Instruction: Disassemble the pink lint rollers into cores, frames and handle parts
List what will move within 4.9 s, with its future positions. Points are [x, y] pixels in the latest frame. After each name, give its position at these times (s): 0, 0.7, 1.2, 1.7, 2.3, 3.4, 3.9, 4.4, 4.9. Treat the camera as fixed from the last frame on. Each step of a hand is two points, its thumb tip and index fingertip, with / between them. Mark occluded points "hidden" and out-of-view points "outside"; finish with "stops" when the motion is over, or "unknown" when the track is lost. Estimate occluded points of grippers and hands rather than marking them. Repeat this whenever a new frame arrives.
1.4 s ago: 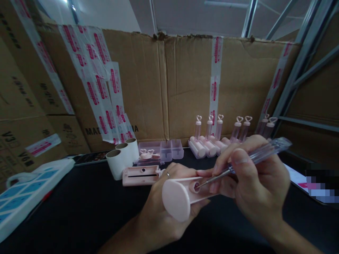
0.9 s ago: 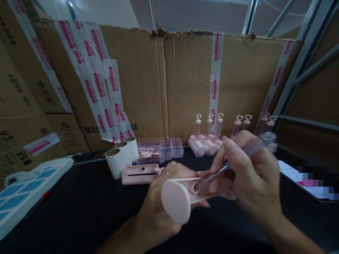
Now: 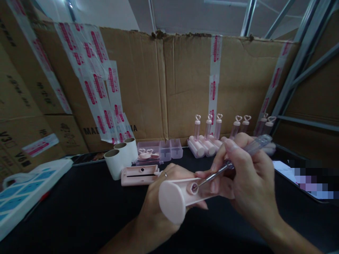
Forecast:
clear-handled screwdriver: [237, 159] [228, 157] [225, 156] [226, 156] [229, 156] [220, 158] [224, 157] [226, 156] [220, 158]
left hand: [204, 200]/[203, 209] [196, 198]/[203, 204] [199, 202]/[202, 209] [200, 197]/[205, 202] [200, 199]/[204, 205] [199, 198]/[203, 211] [199, 197]/[204, 201] [203, 198]/[204, 206] [198, 198]/[202, 214]
right hand: [224, 141]/[230, 160] [219, 140]/[222, 159] [211, 142]/[220, 159] [213, 141]/[221, 159] [217, 139]/[223, 159] [205, 142]/[212, 161] [212, 139]/[217, 161] [215, 138]/[219, 161] [207, 141]/[212, 162]

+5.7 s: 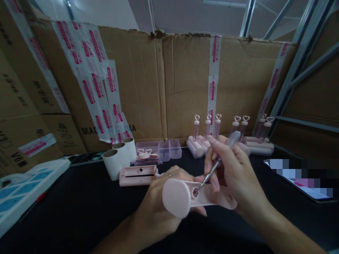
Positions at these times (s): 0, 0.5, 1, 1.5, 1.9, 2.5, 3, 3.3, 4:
pink lint roller frame: [195, 195] [195, 194] [195, 195] [194, 195] [194, 196] [190, 204] [191, 203] [190, 201] [195, 198]
clear-handled screwdriver: [221, 157] [224, 158] [221, 158] [216, 160] [221, 158] [264, 195] [256, 180] [253, 173] [233, 154]
left hand: [205, 201]/[203, 207] [205, 204]/[203, 202] [206, 204]/[201, 204] [204, 205]/[199, 219] [207, 209]/[202, 196] [209, 209]/[203, 190] [207, 207]/[206, 191] [206, 207]/[205, 191] [203, 206]/[205, 204]
right hand: [207, 140]/[211, 163] [211, 140]/[215, 162] [208, 140]/[210, 165] [203, 142]/[206, 168] [205, 142]/[211, 164] [267, 167]/[261, 193] [249, 157]/[245, 179] [241, 151]/[240, 171] [217, 138]/[222, 155]

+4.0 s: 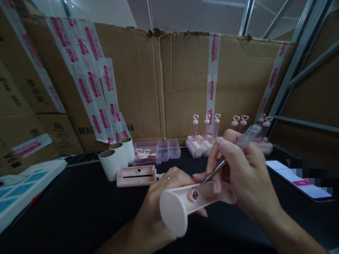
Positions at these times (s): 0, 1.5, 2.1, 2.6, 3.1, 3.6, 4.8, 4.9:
clear-handled screwdriver: [232, 154] [219, 156] [227, 156] [250, 170] [246, 166] [245, 166] [220, 160] [224, 160]
left hand: [201, 207]/[204, 206] [203, 209]/[208, 192] [201, 206]/[202, 207] [204, 207]/[199, 189] [210, 210]/[201, 189] [205, 207]/[200, 189] [194, 204]/[201, 186] [196, 207]/[200, 187]
right hand: [216, 138]/[221, 155] [205, 142]/[212, 157] [217, 138]/[220, 157] [236, 145]/[235, 167] [233, 145]/[233, 164] [231, 144]/[230, 164] [208, 144]/[211, 160] [210, 145]/[214, 163]

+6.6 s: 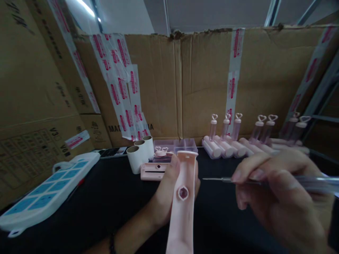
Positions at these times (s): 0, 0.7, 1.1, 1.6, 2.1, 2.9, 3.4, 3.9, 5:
pink lint roller frame: [183, 201] [205, 214] [206, 214] [206, 214] [202, 212] [209, 207] [208, 210] [209, 211] hidden
clear-handled screwdriver: [268, 182] [276, 223] [276, 220] [276, 222] [282, 217] [303, 220] [304, 227] [306, 227] [296, 176]
left hand: [176, 154]/[190, 188] [189, 164]/[204, 201] [188, 165]/[206, 204] [187, 165]/[204, 202] [189, 158]/[200, 195] [186, 155]/[202, 188] [188, 156]/[202, 190] [191, 156]/[202, 191] unknown
right hand: [264, 171]/[262, 183] [260, 195]/[248, 220] [260, 192]/[257, 227] [261, 189]/[255, 224] [250, 187]/[244, 219] [258, 182]/[246, 212] [270, 190]/[264, 236] [267, 188]/[266, 235] [280, 148]/[267, 173]

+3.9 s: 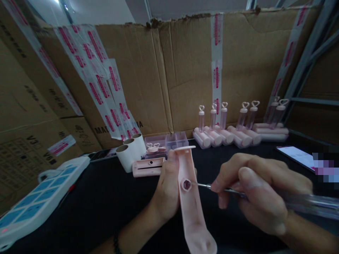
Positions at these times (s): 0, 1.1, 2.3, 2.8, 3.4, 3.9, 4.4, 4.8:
pink lint roller frame: [191, 198] hidden [205, 167] [206, 168] [206, 170] [206, 173] [205, 177] [208, 165]
clear-handled screwdriver: [260, 197] [260, 155] [240, 145] [235, 141] [235, 141] [230, 142] [225, 144] [241, 136]
right hand: [231, 168]/[230, 210] [247, 131]/[237, 156] [221, 132]/[231, 153] [216, 130]/[224, 148] [215, 132]/[223, 149] [211, 136]/[216, 151] [209, 139]/[214, 153] [225, 122]/[232, 141]

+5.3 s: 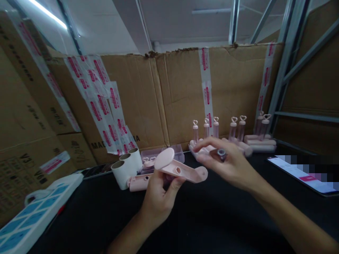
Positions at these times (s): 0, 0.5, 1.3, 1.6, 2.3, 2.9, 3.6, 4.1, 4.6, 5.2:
pink lint roller frame: [180, 169] [179, 146] [146, 210] [142, 201] [136, 200] stops
clear-handled screwdriver: [219, 153] [214, 155] [172, 188] [160, 185] [189, 167] [194, 172] [201, 179] [201, 179] hidden hidden
translucent roller handle with pink heart cap: [167, 179] [164, 172] [110, 155] [115, 155] [149, 157] [168, 155] [184, 161] [187, 173] [187, 174] [195, 182]
left hand: [182, 175]/[178, 174] [173, 169]/[170, 161] [111, 147]/[108, 150] [122, 149]/[122, 149] [135, 143]/[138, 143] [151, 150]/[148, 152] [168, 160]/[167, 162] [184, 177]/[186, 168] [185, 180]/[186, 176] [198, 187]/[190, 187]
right hand: [199, 157]/[196, 154] [191, 161]/[192, 154] [166, 205]/[168, 208] [158, 196]/[156, 188] [191, 170]/[188, 170] [195, 182]/[188, 179] [201, 156]/[203, 160] [194, 168]/[196, 174] [194, 168]/[198, 177] [197, 170]/[201, 184]

